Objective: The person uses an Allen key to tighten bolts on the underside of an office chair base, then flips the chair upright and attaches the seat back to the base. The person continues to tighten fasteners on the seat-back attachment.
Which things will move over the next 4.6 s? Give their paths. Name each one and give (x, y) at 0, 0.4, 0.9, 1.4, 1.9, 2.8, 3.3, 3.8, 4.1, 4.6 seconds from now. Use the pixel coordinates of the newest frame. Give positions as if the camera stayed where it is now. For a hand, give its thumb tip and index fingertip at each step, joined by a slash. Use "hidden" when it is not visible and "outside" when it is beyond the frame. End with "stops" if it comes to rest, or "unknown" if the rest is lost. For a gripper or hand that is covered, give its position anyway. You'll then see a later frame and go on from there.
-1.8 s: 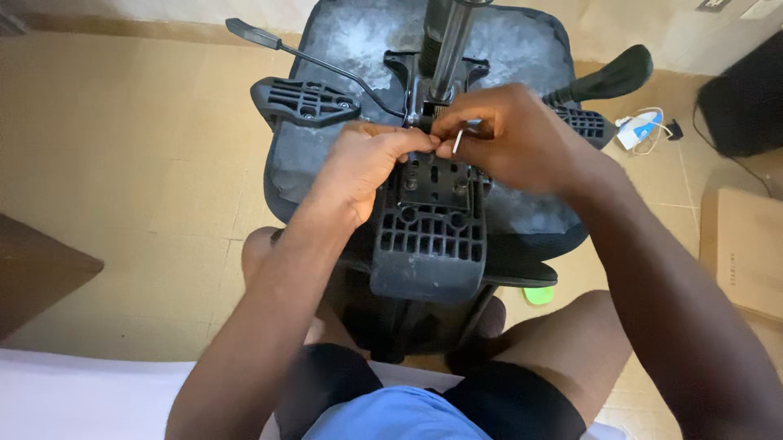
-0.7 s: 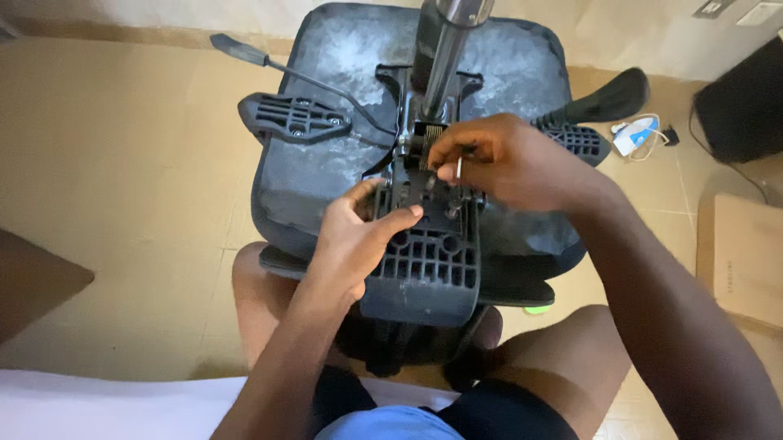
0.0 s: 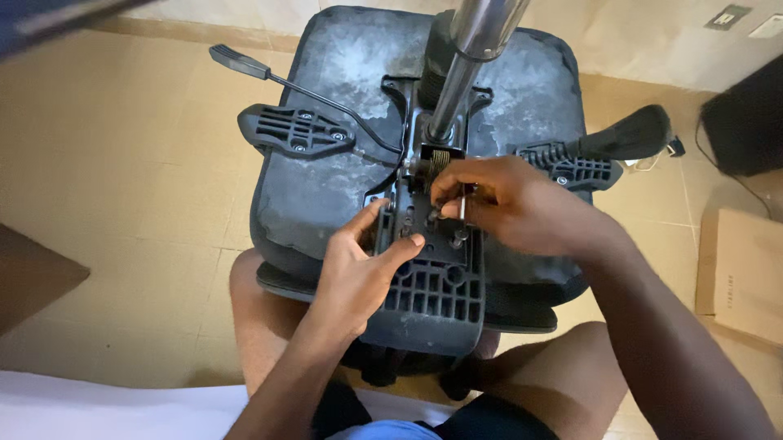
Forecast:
silver Allen key: (462, 205) (484, 214) (481, 232) (500, 235) (470, 213) (446, 214) (438, 217) (433, 207) stops
dark hex socket bolt: (434, 214) (447, 197) (450, 198) (456, 204) (443, 206) hidden hidden hidden hidden hidden
left hand: (419, 242)/(415, 217) (417, 237)/(404, 222) (416, 243)/(399, 209) (414, 247)/(393, 211) (415, 239)/(402, 215) (416, 240)/(405, 216) (415, 242)/(403, 214) (415, 239)/(402, 215) (416, 239)/(403, 215) (407, 253)/(399, 211)
right hand: (451, 215)/(441, 200) (462, 202)/(461, 187) (468, 208)/(468, 194) (471, 211)/(469, 198) (454, 212)/(450, 199) (456, 220)/(434, 209) (438, 221)/(447, 216) (436, 227)/(441, 210) (434, 215)/(448, 211) (438, 222)/(438, 213)

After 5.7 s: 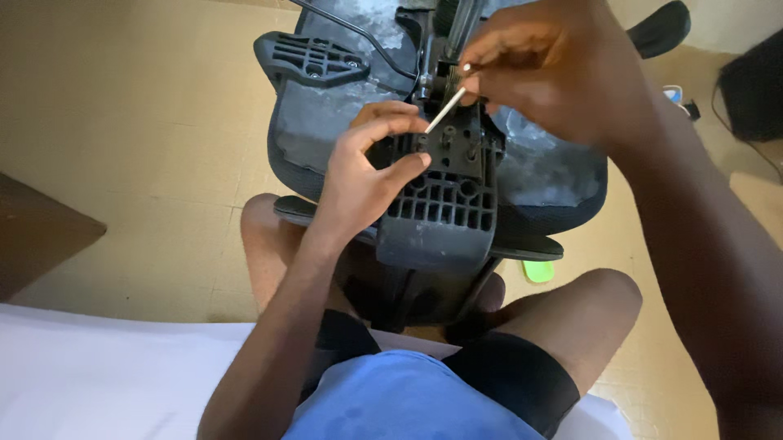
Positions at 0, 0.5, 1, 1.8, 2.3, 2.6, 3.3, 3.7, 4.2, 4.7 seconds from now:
silver Allen key: (447, 109) (435, 113) (433, 119) hidden hidden (435, 107) (433, 102) (431, 100) (435, 100) (440, 100)
left hand: (424, 163)/(423, 132) (422, 154)/(421, 136) (421, 152)/(420, 131) (430, 127)/(424, 113) (431, 130)/(432, 115) (435, 127)/(434, 118) (427, 129)/(429, 125) (434, 125)/(431, 114) (431, 129)/(432, 120) (431, 119)/(434, 115)
right hand: (464, 83)/(460, 72) (456, 88)/(442, 82) (453, 97)/(411, 69) (419, 102)/(446, 96) (418, 103)/(430, 101) (430, 64)/(425, 64) (417, 98)/(420, 93) (442, 71)/(445, 82) (414, 98)/(426, 74) (463, 113)/(459, 111)

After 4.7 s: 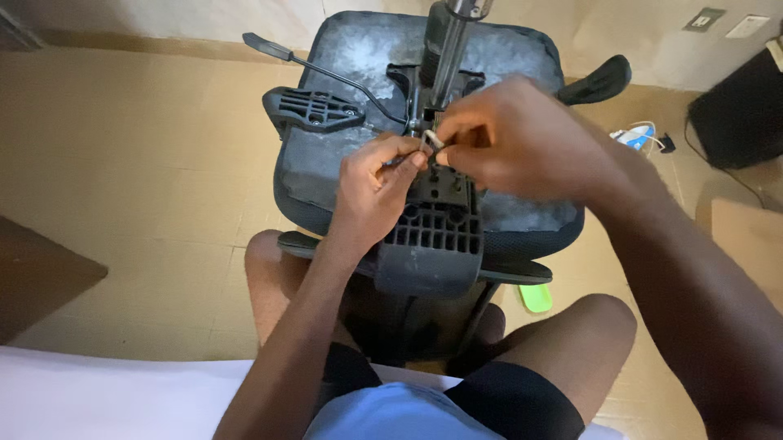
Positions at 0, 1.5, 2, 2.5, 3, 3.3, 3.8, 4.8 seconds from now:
right hand: (447, 149)/(443, 147) (433, 135)/(443, 146) (409, 114)/(420, 107) (415, 149)/(432, 146) (437, 148)/(446, 159) (416, 138)/(436, 126) (424, 155)/(438, 158) (408, 121)/(422, 122)

